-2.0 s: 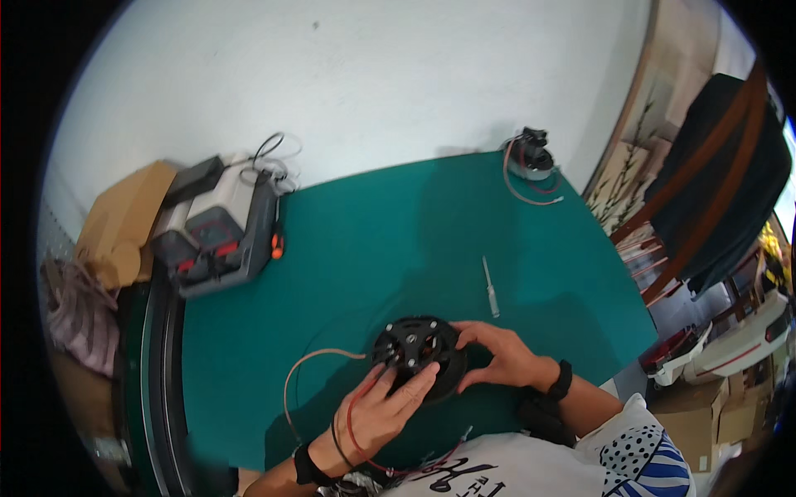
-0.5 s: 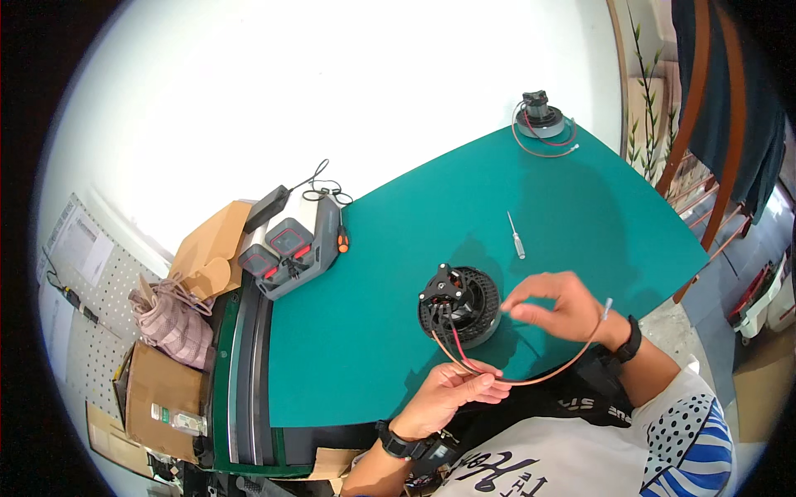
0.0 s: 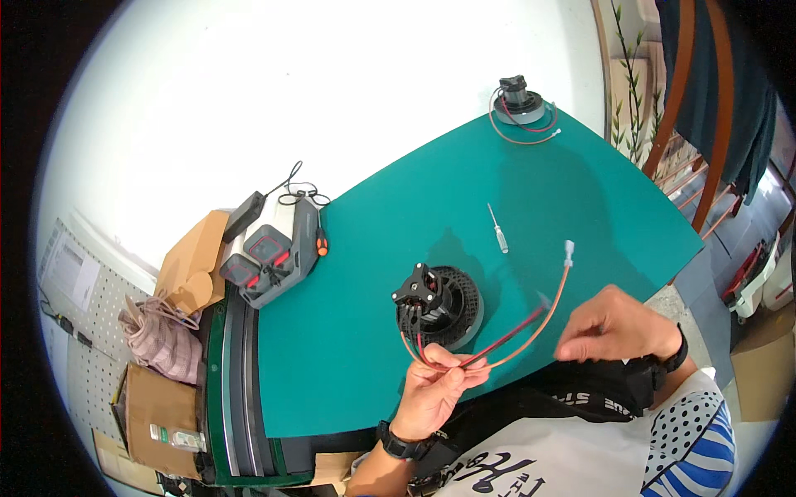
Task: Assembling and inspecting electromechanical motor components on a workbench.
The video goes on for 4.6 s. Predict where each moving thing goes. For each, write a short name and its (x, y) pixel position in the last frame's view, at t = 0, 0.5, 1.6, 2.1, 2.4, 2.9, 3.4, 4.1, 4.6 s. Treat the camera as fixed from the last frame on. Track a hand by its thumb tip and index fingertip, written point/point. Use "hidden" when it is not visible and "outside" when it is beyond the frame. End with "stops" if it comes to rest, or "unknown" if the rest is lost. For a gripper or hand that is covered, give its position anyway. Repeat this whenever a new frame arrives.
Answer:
black and silver motor with wires: (438, 306) (435, 303) (441, 311) (393, 369) (307, 465) outside outside outside hidden
left hand: (456, 373)/(456, 367) (468, 357)/(476, 339) (442, 326)/(434, 268) (396, 383)/(368, 345) (317, 478)/(281, 465) outside outside outside (289, 494)/(297, 495)
right hand: (560, 341)/(569, 338) (481, 288)/(472, 266) (434, 250)/(426, 244) (456, 242)/(440, 241) (456, 266)/(444, 260) (475, 258)/(460, 250) (474, 250)/(462, 238) (479, 256)/(462, 242) (446, 305)/(431, 290)

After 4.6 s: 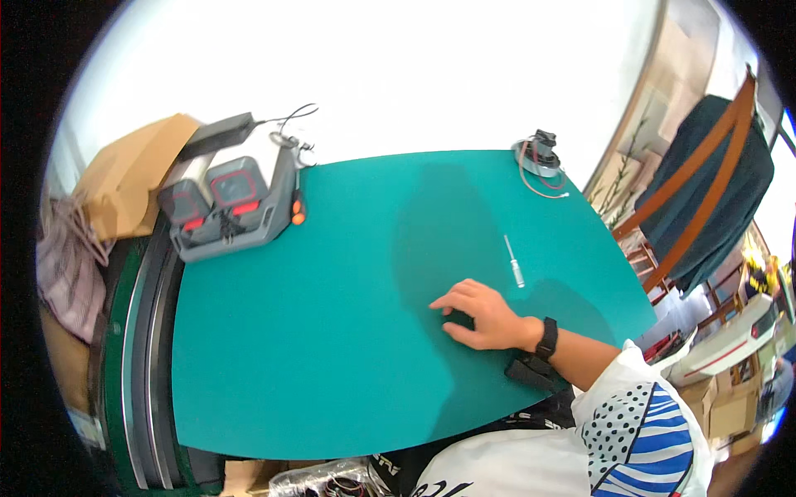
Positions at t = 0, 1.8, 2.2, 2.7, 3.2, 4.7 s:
black and silver motor with wires: (539, 154) (539, 154) (539, 154) (536, 161) (451, 188) (431, 200)
left hand: outside outside (343, 190)/(342, 191) (332, 188)/(330, 190) (372, 189)/(364, 188) (419, 219)/(415, 191)
right hand: (450, 326)/(438, 306) (620, 84)/(629, 86) (545, 142)/(568, 142) (533, 153)/(547, 146) (450, 188)/(439, 157) (471, 149)/(469, 139)

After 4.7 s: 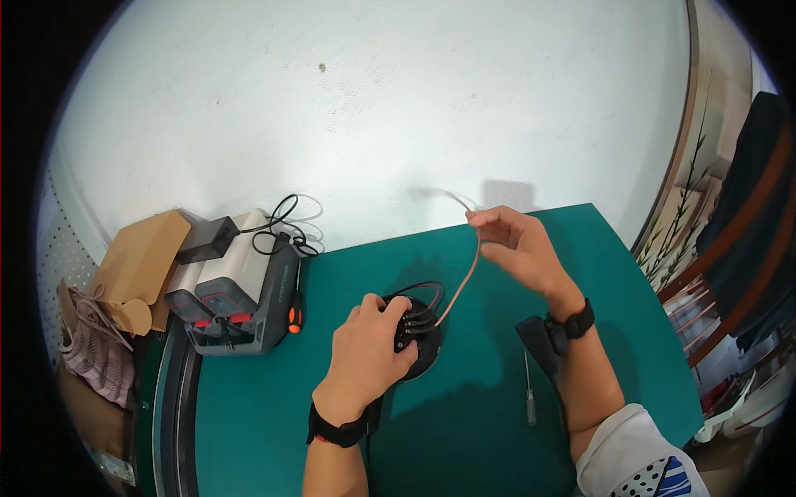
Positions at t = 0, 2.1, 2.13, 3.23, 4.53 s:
black and silver motor with wires: (410, 338) (440, 338) (442, 338) (411, 335) (408, 340)
left hand: (411, 342)/(405, 309) (409, 353)/(411, 318) (408, 352)/(410, 317) (420, 337)/(387, 275) (405, 325)/(392, 291)
right hand: (479, 240)/(476, 224) (593, 169)/(576, 156) (596, 171)/(577, 159) (443, 323)/(437, 302) (414, 320)/(406, 275)

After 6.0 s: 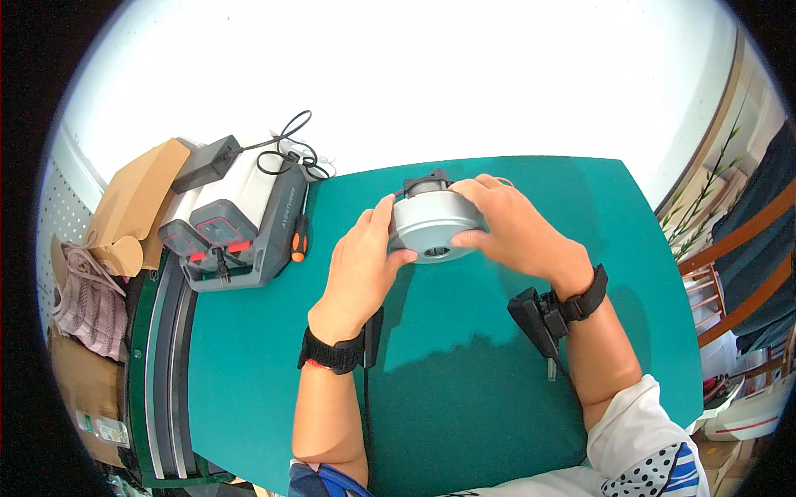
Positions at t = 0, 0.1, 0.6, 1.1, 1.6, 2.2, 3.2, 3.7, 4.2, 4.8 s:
black and silver motor with wires: (434, 220) (434, 219) (443, 229) (430, 224) (457, 235) (445, 220) (448, 216) (454, 216) (452, 214) (430, 213)
left hand: (413, 256)/(395, 197) (409, 254)/(390, 195) (417, 264)/(401, 198) (413, 246)/(379, 199) (421, 218)/(412, 224) (408, 205)/(403, 205) (412, 207)/(407, 217) (411, 205)/(419, 216) (415, 202)/(415, 210) (412, 206)/(404, 214)
right hand: (461, 240)/(457, 196) (460, 235)/(457, 192) (473, 244)/(463, 201) (449, 220)/(456, 190) (471, 184)/(466, 189) (463, 184)/(480, 180) (478, 188)/(469, 182) (484, 176)/(470, 202) (482, 178)/(477, 203) (456, 197)/(480, 214)

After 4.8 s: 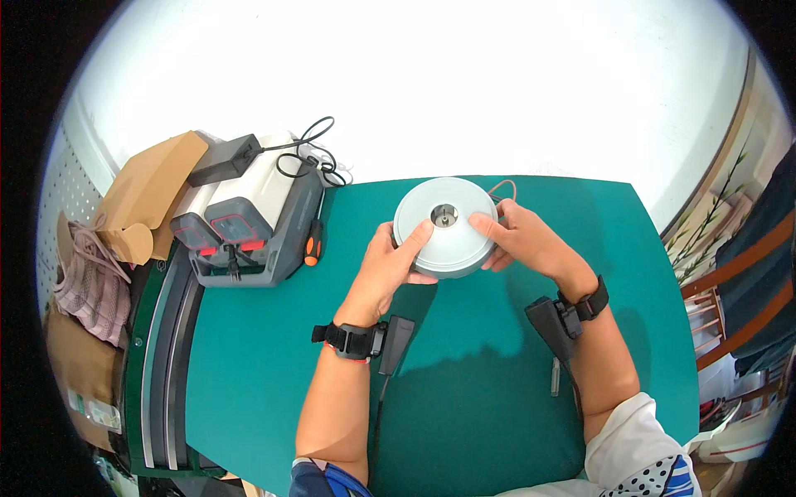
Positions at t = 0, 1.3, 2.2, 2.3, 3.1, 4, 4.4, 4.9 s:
black and silver motor with wires: (445, 227) (468, 250) (459, 237) (459, 237) (443, 236) (448, 240) (464, 253) (468, 262)
left hand: (428, 219)/(418, 226) (461, 256)/(439, 222) (439, 227)/(402, 224) (435, 222)/(398, 223) (406, 213)/(411, 230) (429, 238)/(416, 226) (449, 262)/(431, 224) (457, 270)/(435, 228)
right hand: (472, 213)/(493, 231) (477, 209)/(479, 206) (474, 211)/(483, 205) (476, 207)/(484, 205) (474, 214)/(487, 237) (477, 233)/(493, 240) (470, 208)/(474, 224) (466, 233)/(491, 240)

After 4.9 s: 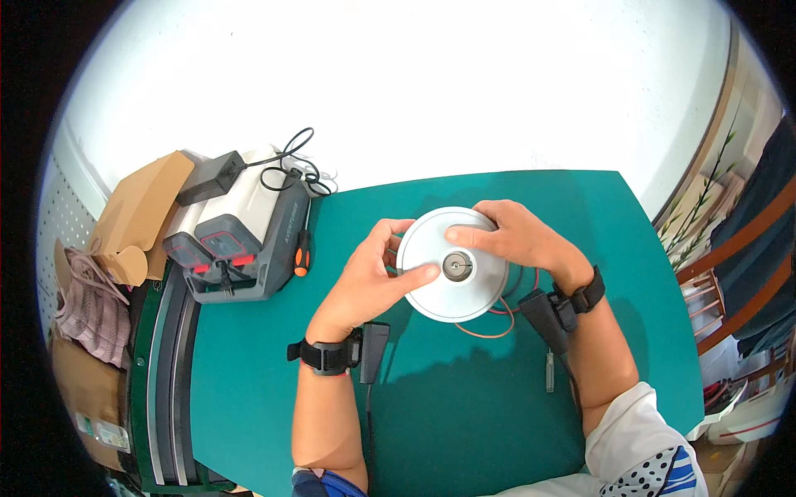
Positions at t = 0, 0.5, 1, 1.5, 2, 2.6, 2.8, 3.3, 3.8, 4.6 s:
black and silver motor with wires: (453, 263) (452, 264) (448, 245) (445, 247) (443, 240) (443, 245) (422, 249) (426, 247) (424, 247) (441, 239)
left hand: (441, 273)/(419, 232) (448, 296)/(420, 230) (425, 232)/(413, 222) (425, 244)/(412, 231) (397, 228)/(397, 218) (420, 236)/(386, 227) (386, 229)/(371, 217) (400, 258)/(391, 213) (397, 247)/(393, 222) (422, 243)/(420, 217)
right hand: (448, 235)/(476, 240) (452, 235)/(470, 237) (454, 209)/(472, 208) (462, 225)/(450, 204) (469, 206)/(492, 216) (461, 210)/(489, 227) (445, 224)/(474, 253) (456, 214)/(468, 261) (454, 215)/(473, 263) (470, 223)/(489, 253)

